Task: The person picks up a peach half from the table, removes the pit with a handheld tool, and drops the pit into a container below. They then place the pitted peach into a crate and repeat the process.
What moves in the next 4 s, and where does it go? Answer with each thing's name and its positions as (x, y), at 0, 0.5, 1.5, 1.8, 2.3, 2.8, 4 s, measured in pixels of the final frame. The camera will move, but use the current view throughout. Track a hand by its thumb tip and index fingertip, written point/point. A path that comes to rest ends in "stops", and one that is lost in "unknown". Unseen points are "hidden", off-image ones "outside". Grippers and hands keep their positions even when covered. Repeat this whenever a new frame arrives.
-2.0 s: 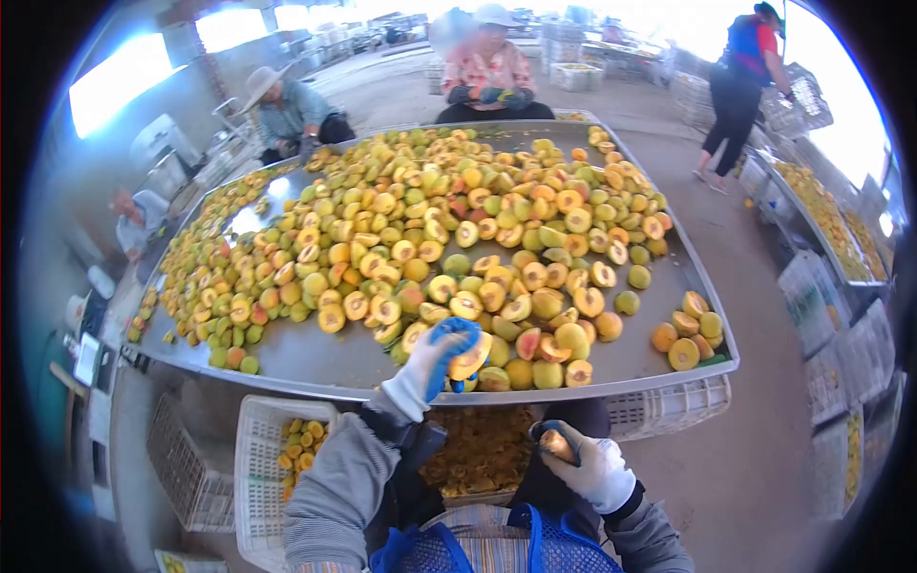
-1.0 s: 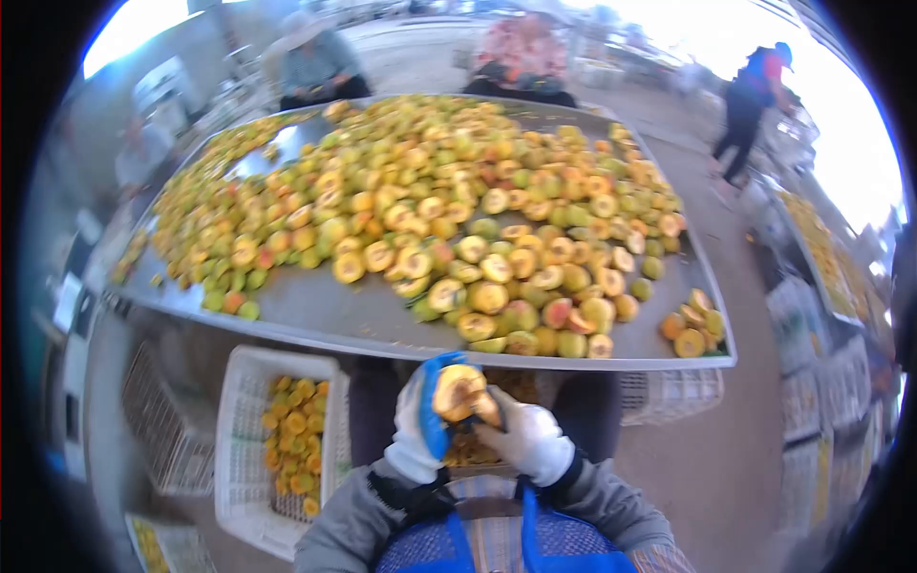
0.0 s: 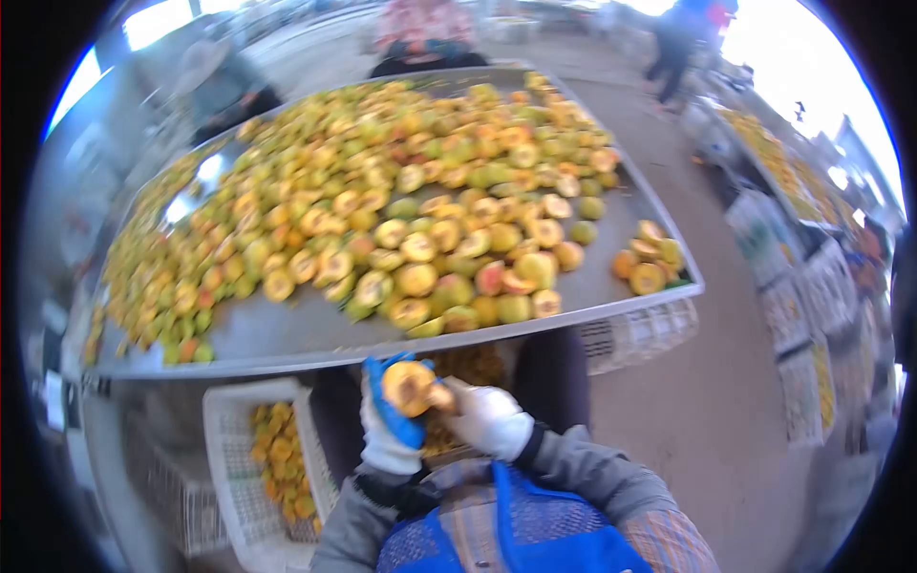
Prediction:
wooden-handled pitting tool: (440, 397) (442, 397) (477, 365) (439, 405) (438, 408) (436, 420) (439, 429)
yellow peach half: (408, 387) (413, 393) (386, 374) (398, 387) (408, 396) (410, 400) (441, 412)
left hand: (392, 372)/(411, 363) (384, 378)/(412, 363) (339, 372)/(375, 353) (353, 370)/(377, 350) (358, 377)/(403, 368) (370, 369)/(409, 386) (437, 396)/(444, 397)
right hand: (440, 414)/(445, 392) (445, 414)/(448, 385) (459, 380)/(460, 357) (434, 428)/(440, 396) (431, 426)/(433, 403) (429, 443)/(424, 439) (452, 454)/(453, 446)

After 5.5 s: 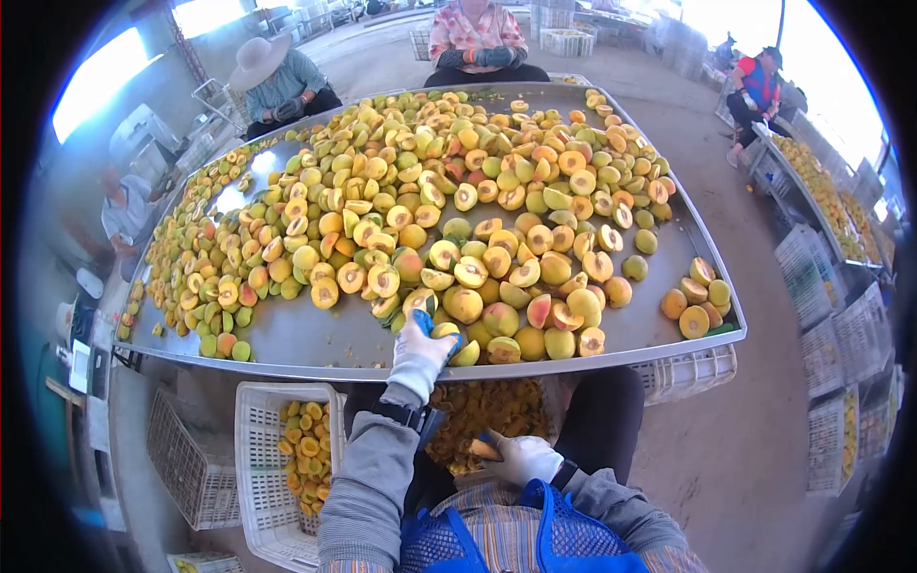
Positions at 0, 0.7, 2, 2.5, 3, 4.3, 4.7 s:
wooden-handled pitting tool: (484, 448) (477, 424) (486, 421) (481, 437) (476, 456) (477, 456) (477, 438)
yellow-green peach half: (446, 335) (447, 410) (457, 418) (463, 423) (454, 445) hidden hidden
left hand: (455, 336)/(430, 317) (428, 394)/(449, 379) (439, 404)/(460, 393) (437, 388)/(468, 401) (448, 420)/(474, 435) (546, 337)/(539, 294) (529, 332)/(536, 311)
right hand: (488, 466)/(493, 436) (472, 445)/(484, 405) (493, 435)/(492, 414) (467, 457)/(469, 449) (461, 486)/(453, 472) (483, 469)/(488, 448) (487, 458)/(493, 442)

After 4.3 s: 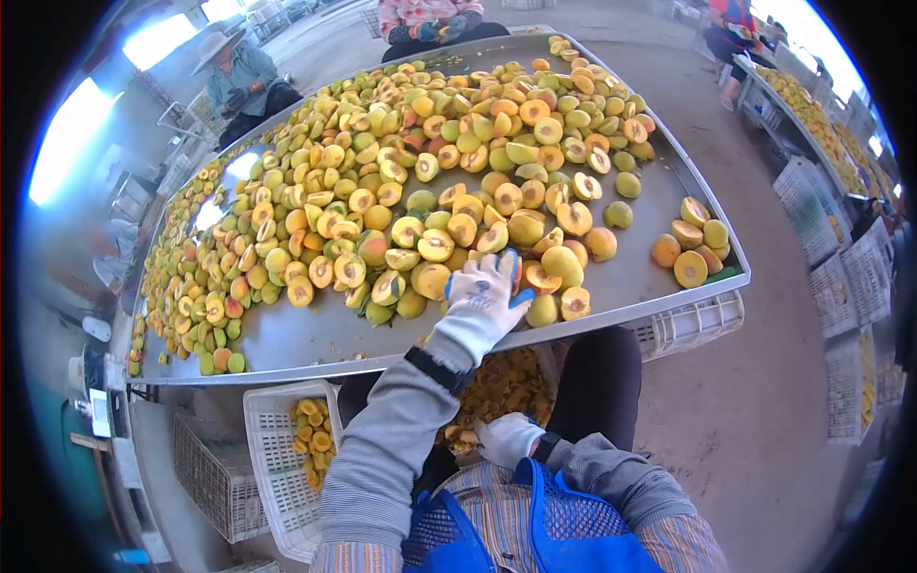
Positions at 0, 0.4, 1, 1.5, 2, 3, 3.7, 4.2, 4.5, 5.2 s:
wooden-handled pitting tool: (470, 435) (470, 416) (457, 409) (436, 427) (450, 425) (456, 433) (469, 436) (449, 437) (455, 456) (473, 436)
red-skinned peach half: hidden hidden (361, 402) (379, 414) (403, 422) (412, 438) (439, 442) (404, 429) (397, 452) hidden
left hand: (520, 305)/(507, 259) (501, 301)/(507, 278) (337, 379)/(370, 363) (356, 395)/(386, 375) (380, 402)/(415, 389) (376, 397)/(435, 403) (419, 396)/(458, 415) (358, 394)/(426, 397) (357, 407)/(414, 444) (493, 303)/(463, 276)
right hand: (476, 450)/(482, 425) (481, 436)/(487, 419) (465, 431)/(474, 413) (429, 451)/(435, 408) (446, 444)/(451, 413) (479, 435)/(460, 405) (490, 433)/(487, 423) (440, 460)/(447, 447) (453, 487)/(451, 477) (481, 452)/(483, 429)

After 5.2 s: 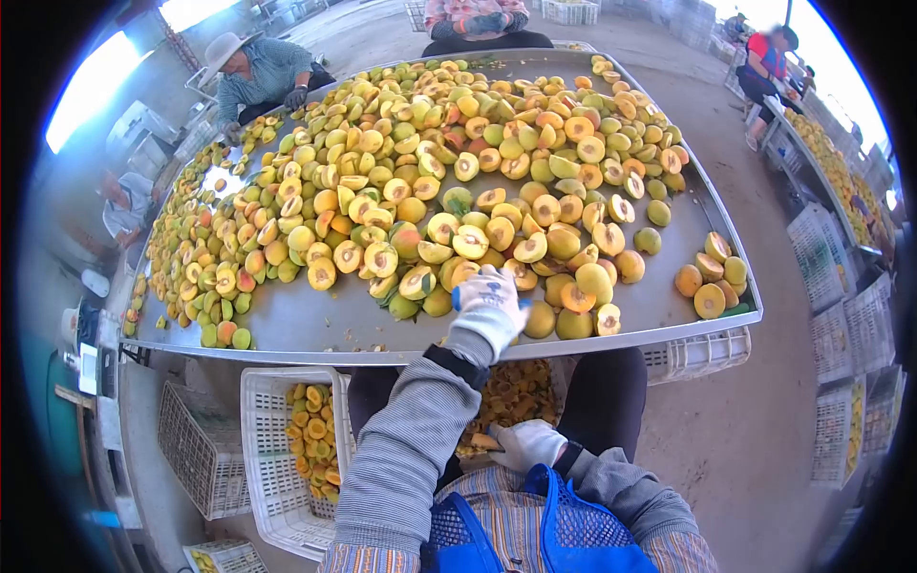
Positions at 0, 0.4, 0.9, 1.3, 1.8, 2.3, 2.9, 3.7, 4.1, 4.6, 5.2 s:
wooden-handled pitting tool: (486, 441) (496, 432) (485, 397) (480, 403) (495, 413) (489, 413) (479, 438) (461, 437) (472, 446) (511, 399) (493, 395)
red-blushed yellow peach half: (478, 306) (470, 305) (423, 365) (445, 402) (464, 413) (457, 416) (450, 431) (441, 426) (437, 457) hidden hidden
left hand: (526, 311)/(499, 280) (476, 325)/(467, 288) (387, 350)/(426, 334) (418, 388)/(448, 367) (449, 401)/(464, 381) (436, 400)/(461, 383) (417, 403)/(455, 398) (424, 399)/(450, 395) (457, 429)/(468, 425) (304, 415)/(284, 408) (488, 407)/(481, 389)
right hand: (493, 457)/(496, 434) (501, 449)/(507, 424) (475, 421)/(482, 378) (482, 430)/(490, 387) (495, 432)/(495, 409) (497, 429)/(495, 396) (474, 462)/(474, 450) (449, 459)/(459, 456) (450, 470)/(445, 452) (520, 413)/(528, 400) (495, 409)/(498, 374)

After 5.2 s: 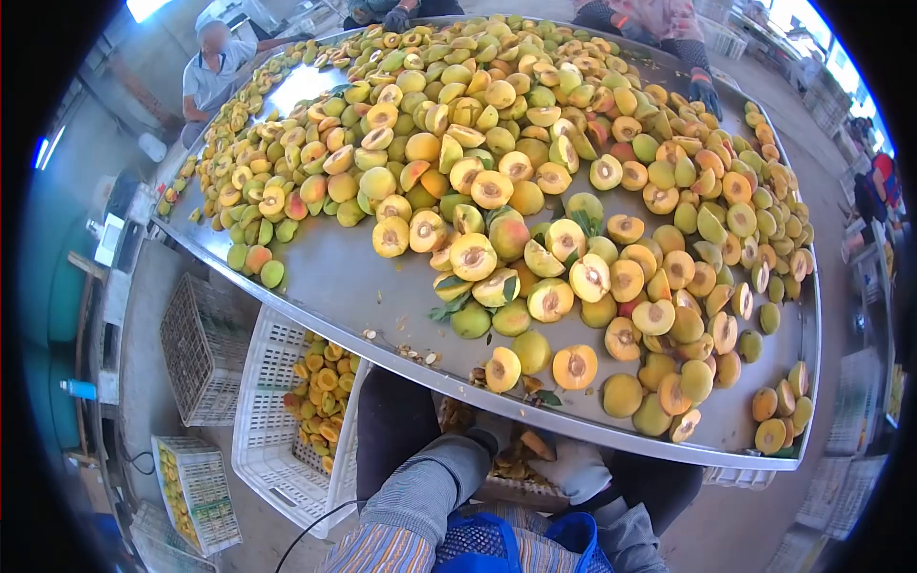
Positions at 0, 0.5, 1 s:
wooden-handled pitting tool: (536, 444) (548, 451) (521, 514)
green-skinned peach half: (490, 453) (494, 456) (486, 484)
left hand: (516, 430)/(516, 407) (496, 445)/(516, 448) (458, 482)/(501, 467)
right hand: (532, 461)/(550, 423) (547, 471)/(557, 445) (501, 534)/(523, 500)

